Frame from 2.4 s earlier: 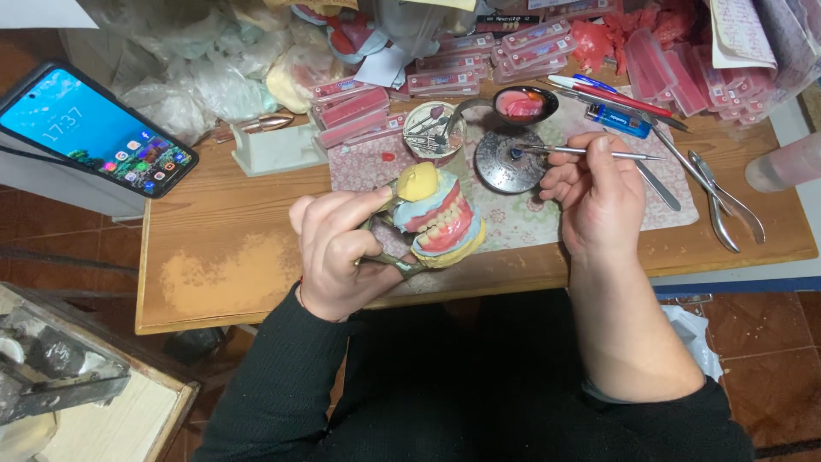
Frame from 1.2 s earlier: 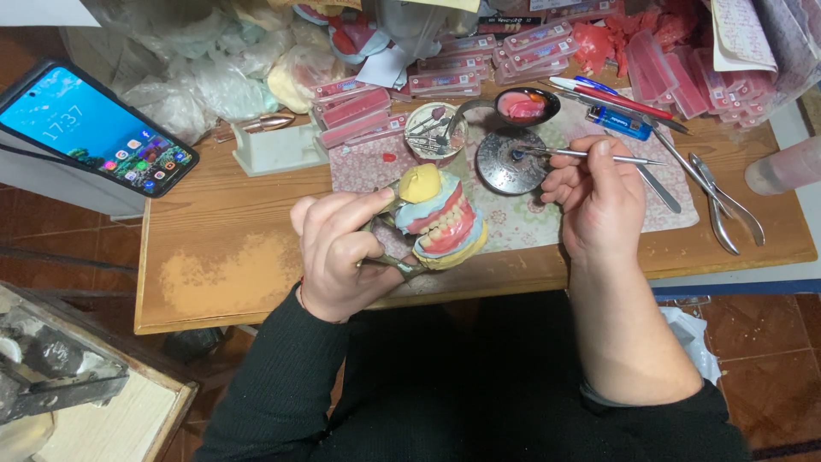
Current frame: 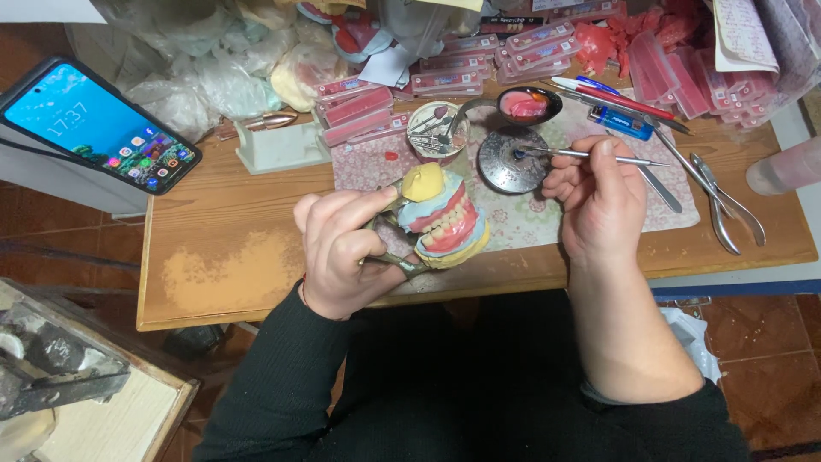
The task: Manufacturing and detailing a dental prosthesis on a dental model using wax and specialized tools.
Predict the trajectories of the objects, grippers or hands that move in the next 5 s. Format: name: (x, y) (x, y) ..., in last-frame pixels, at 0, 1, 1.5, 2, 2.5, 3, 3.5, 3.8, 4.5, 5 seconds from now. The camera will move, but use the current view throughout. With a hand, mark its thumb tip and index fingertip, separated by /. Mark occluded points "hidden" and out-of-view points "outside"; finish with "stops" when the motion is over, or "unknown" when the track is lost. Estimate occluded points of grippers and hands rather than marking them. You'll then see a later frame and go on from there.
dental model with wax dentures on articulator: (434, 221) (434, 230) (434, 230) (434, 230) (435, 234) (439, 237) (437, 235) stops
pointed metal wax carver: (593, 155) (529, 206) (529, 207) (524, 211) (522, 207) (532, 203) (532, 213) (524, 207) (527, 216) (543, 232)
left hand: (408, 249)/(375, 242) (416, 257)/(370, 251) (414, 256)/(370, 249) (412, 258)/(370, 250) (425, 261)/(368, 250) stops
right hand: (609, 145)/(583, 151) (554, 187)/(531, 199) (551, 192)/(529, 203) (548, 195)/(526, 206) (546, 189)/(527, 200) (555, 186)/(534, 194) (545, 206)/(526, 214) (547, 189)/(527, 198) (553, 202)/(530, 207) (558, 229)/(542, 223)

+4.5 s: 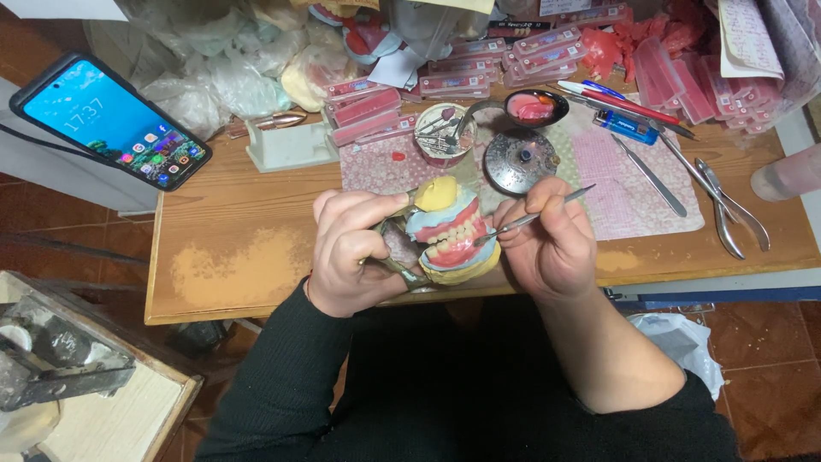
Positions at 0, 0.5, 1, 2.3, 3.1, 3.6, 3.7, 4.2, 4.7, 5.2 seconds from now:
pointed metal wax carver: (534, 216) (550, 231) (557, 243) (528, 212) (624, 149) (558, 224) (518, 226) (502, 229) (497, 216) (495, 216)
left hand: (433, 264)/(380, 249) (429, 260)/(382, 248) (429, 258)/(382, 247) (433, 265)/(378, 249) (431, 262)/(380, 250) (427, 260)/(376, 247) (427, 263)/(376, 247) (412, 267)/(377, 241) (385, 248)/(397, 189) (394, 227)/(420, 172)
right hand: (560, 202)/(536, 207) (564, 229)/(548, 222) (560, 247)/(546, 237) (554, 198)/(534, 209) (617, 136)/(607, 138) (541, 218)/(536, 202) (501, 266)/(511, 220) (462, 274)/(495, 223) (456, 267)/(492, 220) (456, 262)/(492, 219)

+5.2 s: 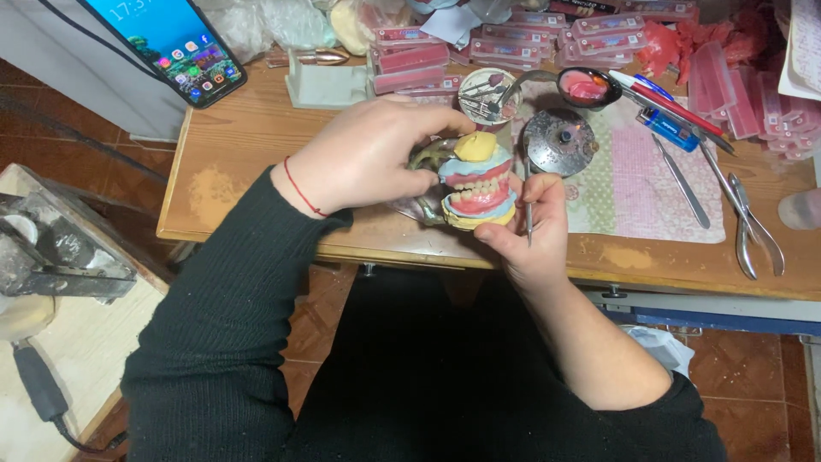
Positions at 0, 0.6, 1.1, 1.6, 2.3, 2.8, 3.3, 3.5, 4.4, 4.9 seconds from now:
dental model with wax dentures on articulator: (472, 184) (484, 184) (479, 182) (470, 185) (475, 181) (507, 184) (500, 186) (500, 187) (502, 182) (495, 181)
pointed metal wax carver: (527, 193) (538, 198) (542, 205) (537, 203) (576, 213) (668, 203) (646, 197) stops
long double-ended metal wax spatula: (723, 182) (723, 182) (723, 182) (723, 182) (723, 182) (723, 182) (723, 182) (754, 191) (782, 216) (608, 236)
left hand: (430, 179)/(469, 125) (452, 244)/(455, 146) (445, 172)/(473, 128) (460, 175)/(490, 129) (479, 166)/(492, 118) (487, 169)/(527, 126) (481, 155)/(501, 131) (484, 150)/(500, 133) (469, 165)/(504, 132) (460, 237)/(484, 153)
right hand: (482, 229)/(525, 193) (485, 234)/(531, 200) (458, 233)/(526, 210) (450, 232)/(519, 209) (504, 263)/(560, 197) (664, 206)/(666, 198) (675, 196)/(675, 190) (754, 205)/(756, 203) (762, 233)/(775, 228) (548, 207)/(560, 200)

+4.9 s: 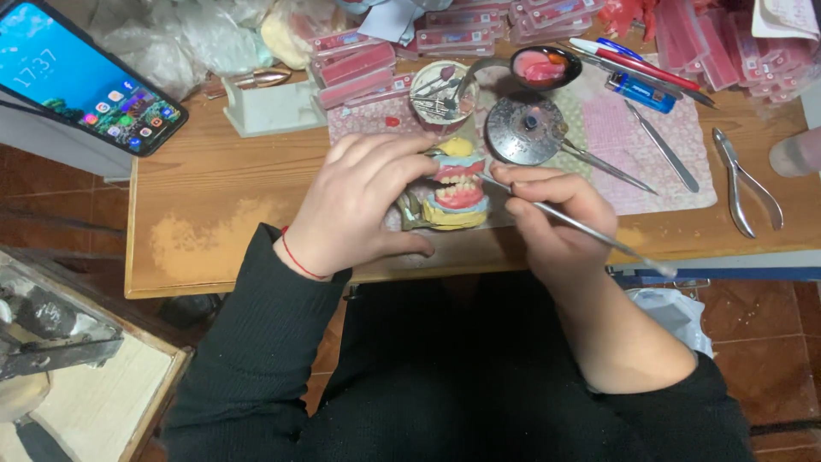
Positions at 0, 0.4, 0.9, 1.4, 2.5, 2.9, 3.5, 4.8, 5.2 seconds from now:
dental model with wax dentures on articulator: (452, 186) (449, 190) (456, 191) (459, 192) (456, 195) (457, 199) (456, 196) (410, 219) (406, 218)
long double-ended metal wax spatula: (577, 225) (528, 260) (526, 264) (517, 267) (545, 236) (533, 119) (710, 145) (624, 147) (624, 147)
left hand: (427, 249)/(433, 161) (430, 246)/(424, 177) (428, 185)/(452, 136) (441, 197)/(447, 143) (439, 193)/(441, 149) (440, 200)/(442, 157) (430, 193)/(443, 151) (385, 209)/(386, 166) (399, 226)/(379, 218)
right hand: (512, 202)/(523, 193) (477, 220)/(504, 218) (475, 223)/(505, 221) (472, 226)/(498, 222) (468, 204)/(498, 204) (470, 179)/(491, 162) (695, 140)/(720, 132) (429, 201)/(418, 145) (419, 195)/(415, 136)

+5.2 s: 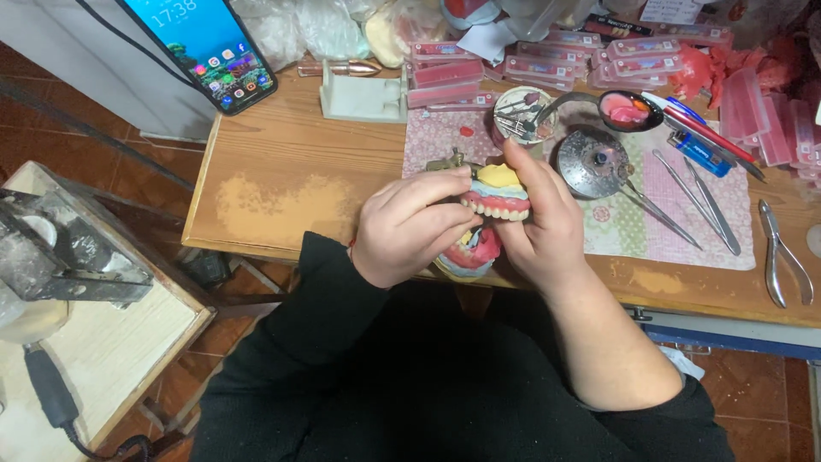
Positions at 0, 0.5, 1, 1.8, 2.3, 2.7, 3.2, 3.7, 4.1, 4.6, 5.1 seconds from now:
dental model with wax dentures on articulator: (482, 218) (483, 218) (485, 219) (486, 221) (484, 221) (482, 220) (483, 221) (493, 214) (503, 210) (502, 215) (507, 211)
left hand: (476, 224)/(465, 212) (473, 211)/(465, 204) (473, 212)/(466, 205) (470, 215)/(466, 207) (472, 218)/(459, 211) (468, 215)/(460, 210) (472, 215)/(453, 205) (477, 194)/(503, 142) (472, 183)/(506, 145) (473, 188)/(500, 163) (471, 201)/(491, 167)
right hand: (492, 202)/(510, 145) (492, 202)/(510, 145) (494, 202)/(512, 147) (495, 202)/(512, 149) (492, 202)/(510, 149) (494, 203)/(509, 148) (492, 203)/(509, 150) (506, 198)/(515, 144) (503, 288)/(552, 150) (504, 256)/(533, 176) (517, 251)/(534, 183)

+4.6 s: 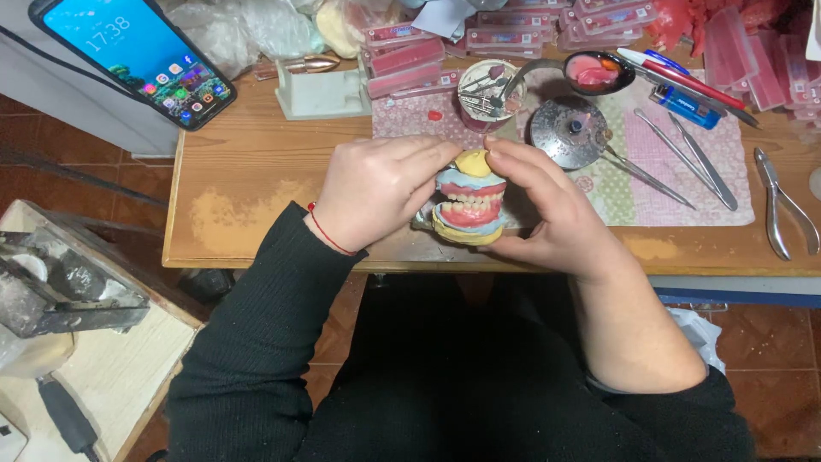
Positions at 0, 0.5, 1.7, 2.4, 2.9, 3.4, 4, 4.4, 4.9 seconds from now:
dental model with wax dentures on articulator: (468, 199) (473, 194) (492, 186) (480, 180) (481, 181) (481, 185) (477, 190) stops
long double-ended metal wax spatula: (675, 151) (675, 151) (713, 167) (638, 216) (605, 231) (605, 222) (585, 231) (571, 247) (552, 264)
left hand: (435, 174)/(458, 145) (433, 189)/(447, 151) (463, 226)/(457, 160) (456, 225)/(444, 180) (453, 231)/(464, 189) (456, 241)/(469, 193) (455, 240)/(463, 202) stops
right hand: (480, 240)/(493, 155) (493, 232)/(497, 161) (711, 185)/(717, 166) (570, 216)/(578, 210) (538, 215)/(551, 211) (531, 213)/(544, 211) (512, 222)/(527, 218) (501, 232)/(519, 227) (492, 235)/(505, 230)

